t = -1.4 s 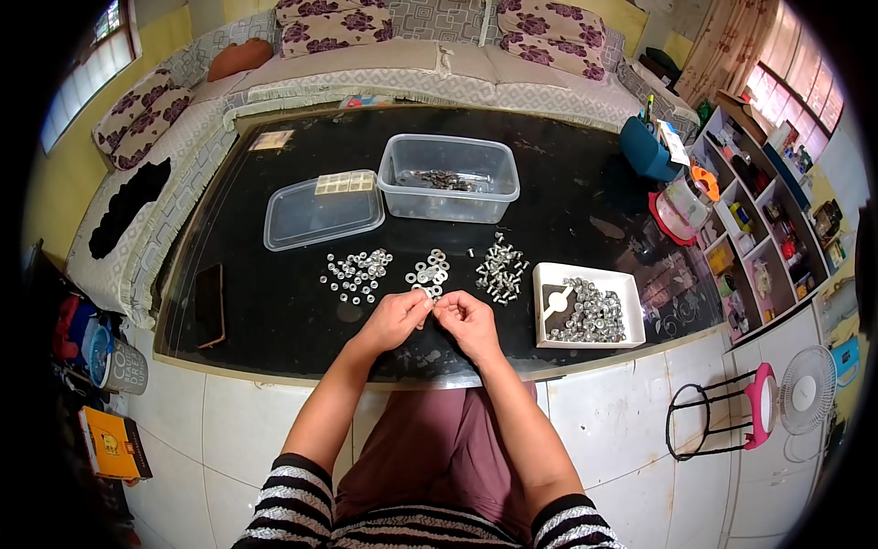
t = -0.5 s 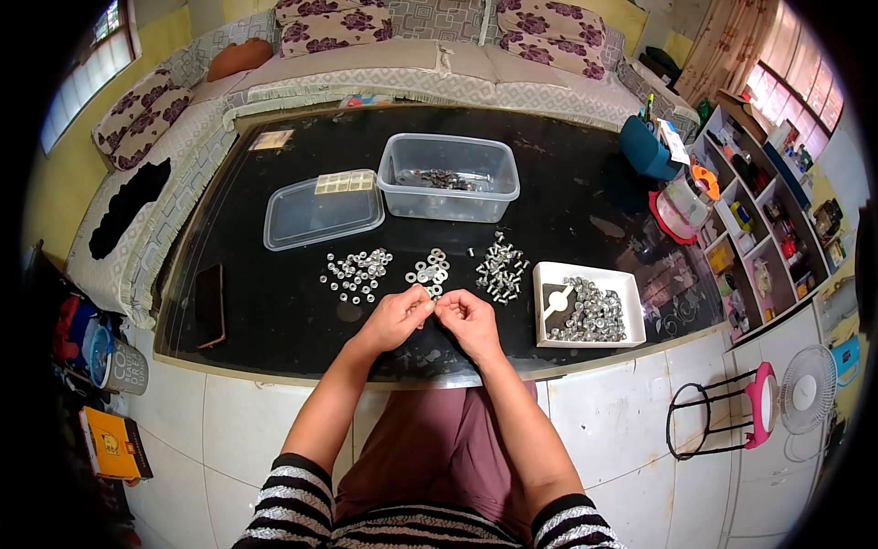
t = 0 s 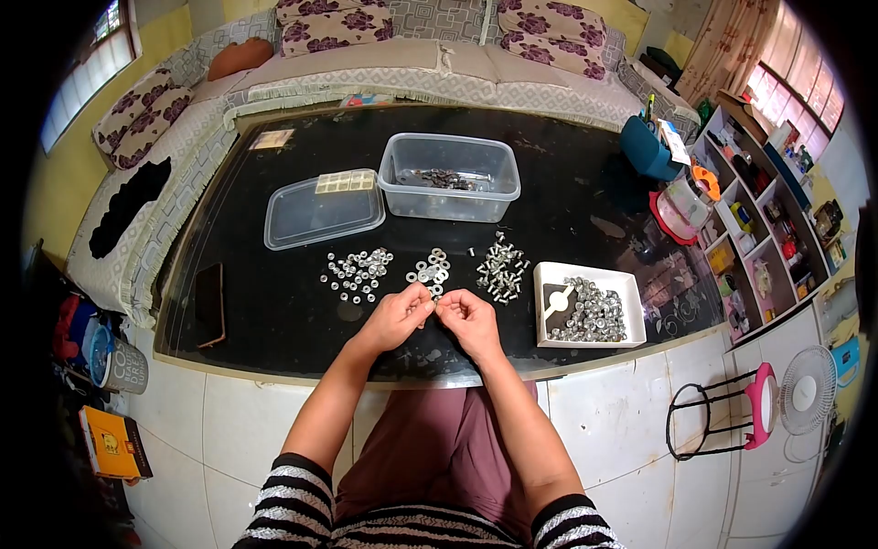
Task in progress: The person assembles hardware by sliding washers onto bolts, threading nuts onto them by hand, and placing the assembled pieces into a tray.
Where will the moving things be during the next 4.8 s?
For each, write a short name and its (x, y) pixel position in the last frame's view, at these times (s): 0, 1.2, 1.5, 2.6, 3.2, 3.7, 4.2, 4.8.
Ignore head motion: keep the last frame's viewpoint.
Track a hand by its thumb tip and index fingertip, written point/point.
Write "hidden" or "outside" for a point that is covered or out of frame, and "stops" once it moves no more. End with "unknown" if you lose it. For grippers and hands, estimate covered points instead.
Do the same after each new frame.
small silver nut: (432, 302) (431, 302) (430, 302) (430, 303) (431, 304) (432, 303) (431, 303) (413, 288)
left hand: (432, 305)/(426, 306) (430, 300)/(423, 313) (429, 297)/(423, 312) (429, 301)/(423, 303) (430, 297)/(424, 310) (430, 304)/(425, 307) (428, 300)/(425, 305) (411, 295)/(407, 287)

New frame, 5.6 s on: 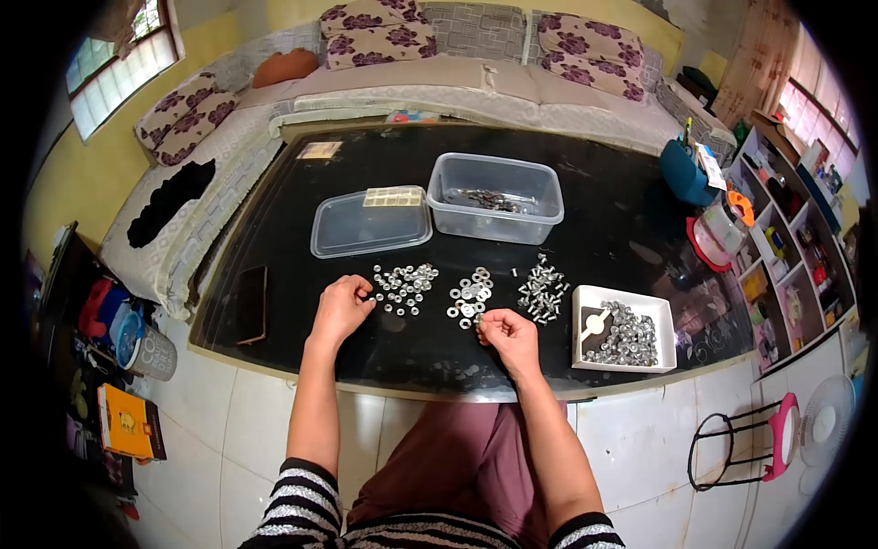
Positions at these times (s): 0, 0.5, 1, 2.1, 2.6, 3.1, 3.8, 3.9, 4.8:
small silver bolt: (479, 318) (480, 323) (483, 319) (502, 299) (521, 281) hidden hidden hidden hidden
left hand: (371, 303)/(369, 291) (472, 332)/(480, 310) (469, 329)/(471, 315) (472, 313)/(470, 310) (472, 312)/(470, 310) (472, 313)/(470, 311) (472, 313)/(468, 311) (472, 312)/(468, 311) (479, 326)/(477, 319)
right hand: (481, 323)/(481, 319) (482, 322)/(481, 320) (484, 321)/(483, 320) (509, 301)/(506, 300) (525, 280)/(528, 280) (574, 290)/(576, 281) (618, 326)/(619, 323) (616, 326)/(618, 323) (482, 327)/(486, 315)

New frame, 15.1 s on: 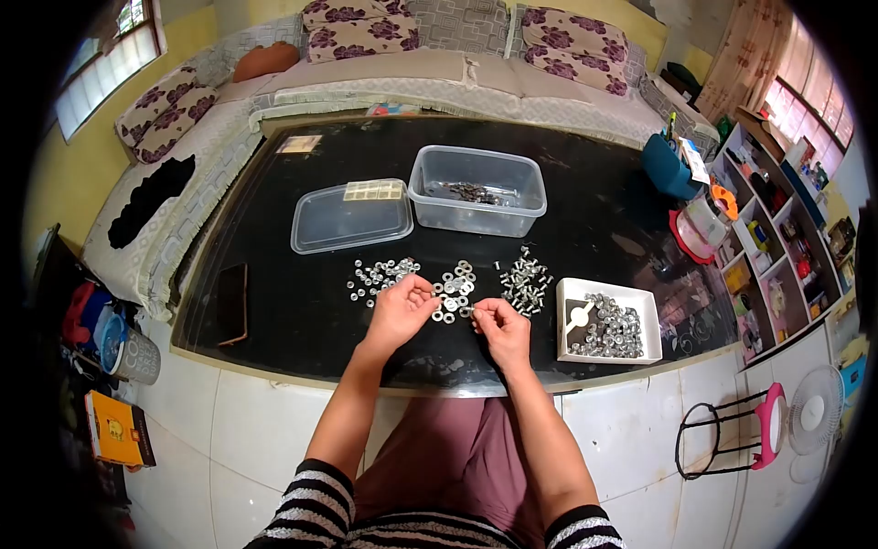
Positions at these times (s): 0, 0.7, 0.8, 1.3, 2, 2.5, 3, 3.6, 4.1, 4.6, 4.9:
small silver bolt: (472, 310) (473, 310) (473, 311) (473, 310) (474, 306) (503, 265) hidden hidden hidden hidden hidden
small silver nut: (438, 296) (361, 286) (361, 286) hidden hidden hidden hidden hidden hidden hidden hidden
left hand: (437, 301)/(429, 291) (355, 285)/(345, 281) (357, 286)/(347, 281) (467, 316)/(467, 294) (461, 315)/(464, 301) (455, 303)/(456, 297) (456, 302)/(457, 299) stops
right hand: (477, 311)/(476, 308) (477, 310)/(476, 308) (477, 310)/(476, 308) (478, 309)/(477, 308) (481, 307)/(482, 306) (514, 265)/(515, 265) (518, 250)/(520, 252) (597, 298)/(598, 297) (592, 327)/(596, 324) (584, 317)/(588, 312) (578, 313)/(582, 302)

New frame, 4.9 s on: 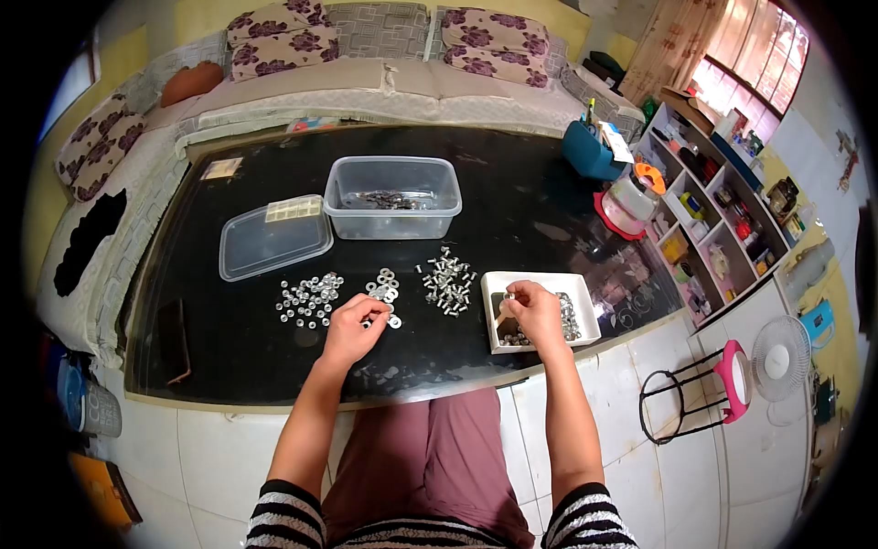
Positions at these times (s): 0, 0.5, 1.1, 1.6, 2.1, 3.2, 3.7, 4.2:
silver bolt with nut and washer: (509, 295) (401, 316) (400, 316) (400, 321) stops
left hand: (384, 314)/(385, 311) (398, 329)/(396, 315) (395, 323)/(395, 314) stops
right hand: (505, 305)/(508, 294) (406, 320)/(407, 309) (406, 318)/(405, 316) (406, 320)/(403, 319) stops

